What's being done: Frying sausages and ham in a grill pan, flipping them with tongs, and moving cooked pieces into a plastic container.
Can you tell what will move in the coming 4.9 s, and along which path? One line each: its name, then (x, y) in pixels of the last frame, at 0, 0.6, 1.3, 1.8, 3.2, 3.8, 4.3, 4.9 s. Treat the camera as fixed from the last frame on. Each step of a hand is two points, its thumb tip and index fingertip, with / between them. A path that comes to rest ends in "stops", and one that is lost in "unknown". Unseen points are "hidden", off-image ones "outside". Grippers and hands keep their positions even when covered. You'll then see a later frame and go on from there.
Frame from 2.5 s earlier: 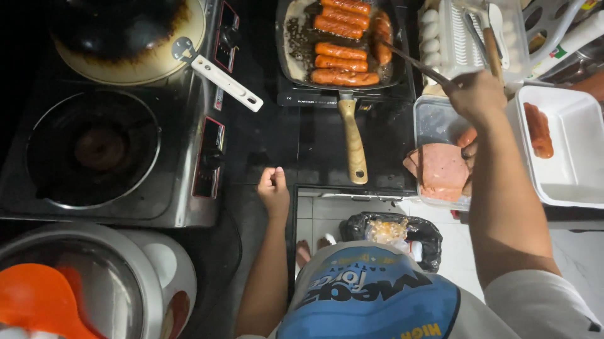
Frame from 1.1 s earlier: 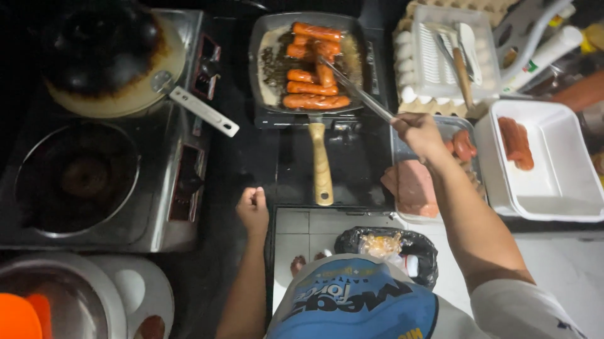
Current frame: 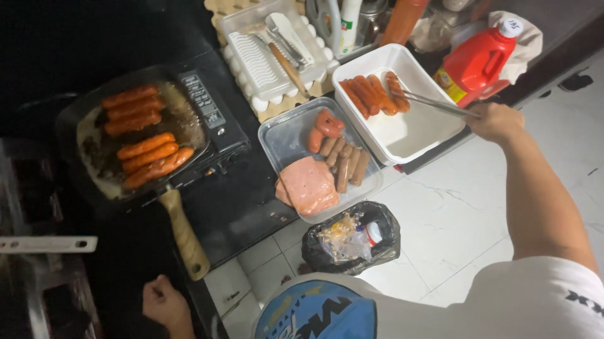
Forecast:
metal tongs: (436, 104) (418, 96) (419, 89) hidden (189, 136) (182, 104) (194, 117) (183, 112)
red sausage: (397, 91) (388, 89) (383, 92) stops
red sausage: (135, 109) (135, 109) (135, 109) (135, 109) (117, 136) (123, 117) (123, 123) (115, 130)
right hand: (464, 116)/(468, 112) (445, 104)/(446, 102) (444, 100)/(452, 93) unknown

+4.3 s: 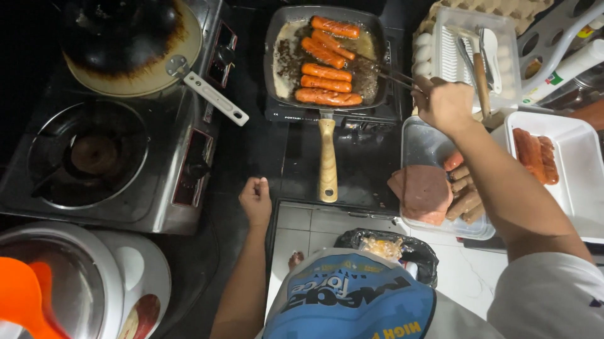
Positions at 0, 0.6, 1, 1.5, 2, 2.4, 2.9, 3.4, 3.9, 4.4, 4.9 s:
metal tongs: (389, 74) (382, 65) (381, 60) (383, 54) (389, 62) (384, 60) (387, 61) (409, 79) (395, 59) (398, 39) (387, 51)
red sausage: (327, 73) (327, 73) (327, 73) (327, 73) (327, 73) (327, 73) (327, 73) (327, 73) (327, 73) (328, 62) (333, 54)
right hand: (415, 94)/(417, 83) (413, 87)/(415, 80) (410, 78)/(411, 73) (411, 81)/(413, 76) (421, 86)/(423, 78) (409, 77)/(411, 71) (415, 76)/(412, 66) (432, 90)/(438, 79) (442, 67)/(431, 61) (436, 34)/(427, 29) (408, 62)/(414, 55)

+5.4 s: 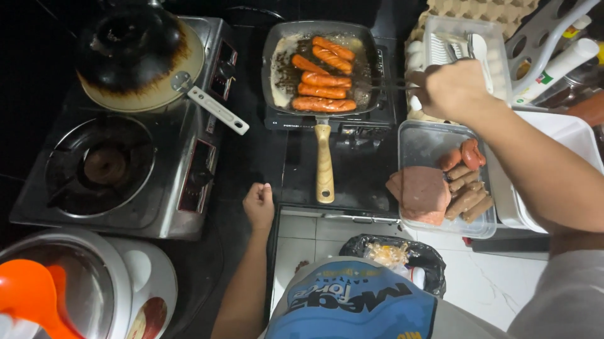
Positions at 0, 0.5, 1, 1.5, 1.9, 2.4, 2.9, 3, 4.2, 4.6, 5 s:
metal tongs: (387, 84) (395, 65) (390, 82) (570, 179) (564, 178) (410, 100) (388, 86) (386, 82) (577, 180) (594, 174) (451, 107)
red sausage: (326, 80) (326, 80) (326, 80) (326, 80) (326, 80) (326, 80) (325, 77) (331, 67) (552, 133) (532, 149) (532, 149)
red sausage: (322, 91) (336, 40) (356, 42) (545, 141) (531, 150) (531, 150) (531, 150) (531, 150) (531, 150) (531, 150) hidden
right hand: (425, 97)/(438, 93) (419, 83)/(420, 78) (418, 116)/(419, 106) (593, 217)/(587, 218) (589, 205)/(594, 206) (446, 122)/(442, 106) (425, 99)/(421, 90) (427, 101)/(447, 73) (595, 211)/(590, 212) outside (458, 147)/(461, 112)

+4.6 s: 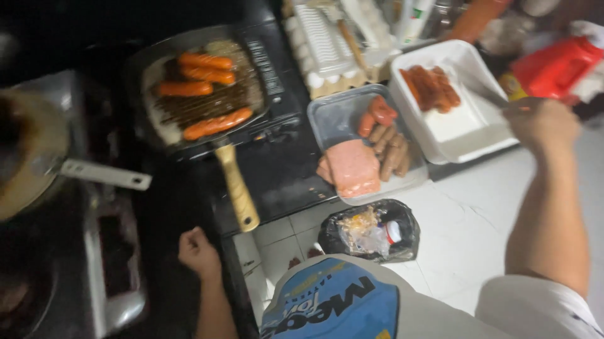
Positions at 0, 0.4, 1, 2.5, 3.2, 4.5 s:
metal tongs: (483, 91) (335, 82) (258, 76) (256, 91) (234, 105) (255, 103)
red sausage: (206, 61) (206, 61) (203, 62) (200, 75) stops
red sausage: (185, 89) (185, 89) (185, 89) (185, 89) (187, 104) (206, 87)
right hand: (503, 110)/(509, 108) (358, 118)/(346, 84) (285, 94)/(289, 86) (284, 100)/(283, 90) (268, 110)/(277, 104) (283, 112)/(285, 102)

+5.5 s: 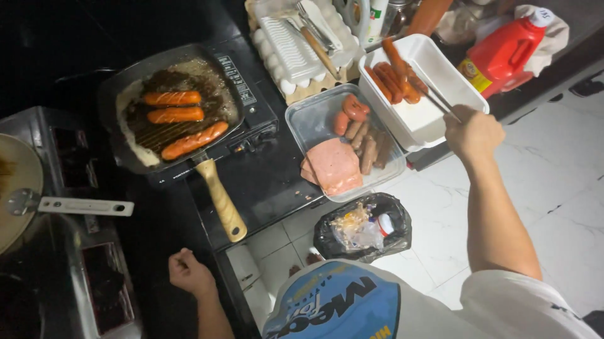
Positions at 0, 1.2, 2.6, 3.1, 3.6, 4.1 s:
metal tongs: (437, 99) (233, 111) (238, 82) (377, 67) (439, 93) (251, 86)
red sausage: (176, 115) (176, 115) (180, 72) (335, 22) (400, 80) (400, 80)
red sausage: (397, 61) (387, 83) stops
right hand: (448, 115)/(449, 118) (262, 115)/(259, 104) (263, 88)/(264, 83) (400, 94)/(398, 80) (459, 112)/(460, 109) (276, 94)/(276, 83)

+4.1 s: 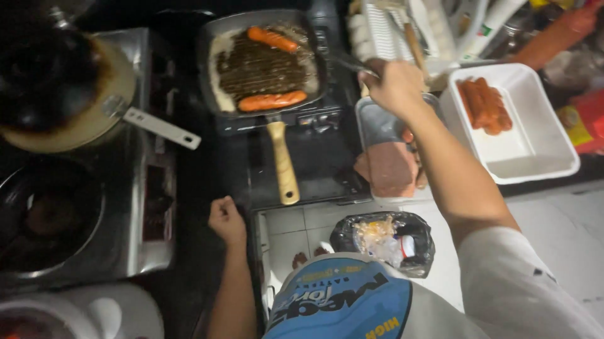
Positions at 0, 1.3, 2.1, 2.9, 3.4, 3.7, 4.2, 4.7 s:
metal tongs: (344, 61) (307, 79) (331, 77) (515, 118) (518, 128) (514, 92) (333, 71) (327, 67)
red sausage: (273, 39) (256, 67) (274, 50) (483, 87) (479, 97) (479, 97) hidden hidden
long red sausage: (272, 101) (272, 101) (272, 101) (272, 101) (272, 101) (272, 101) (272, 101) (271, 79)
right hand: (367, 76)/(369, 66) (331, 90)/(340, 83) (352, 93)/(352, 89) (541, 151)/(541, 145) (537, 148)/(541, 155) (523, 116)/(521, 102) (357, 76)/(361, 60) (368, 59)/(364, 52)

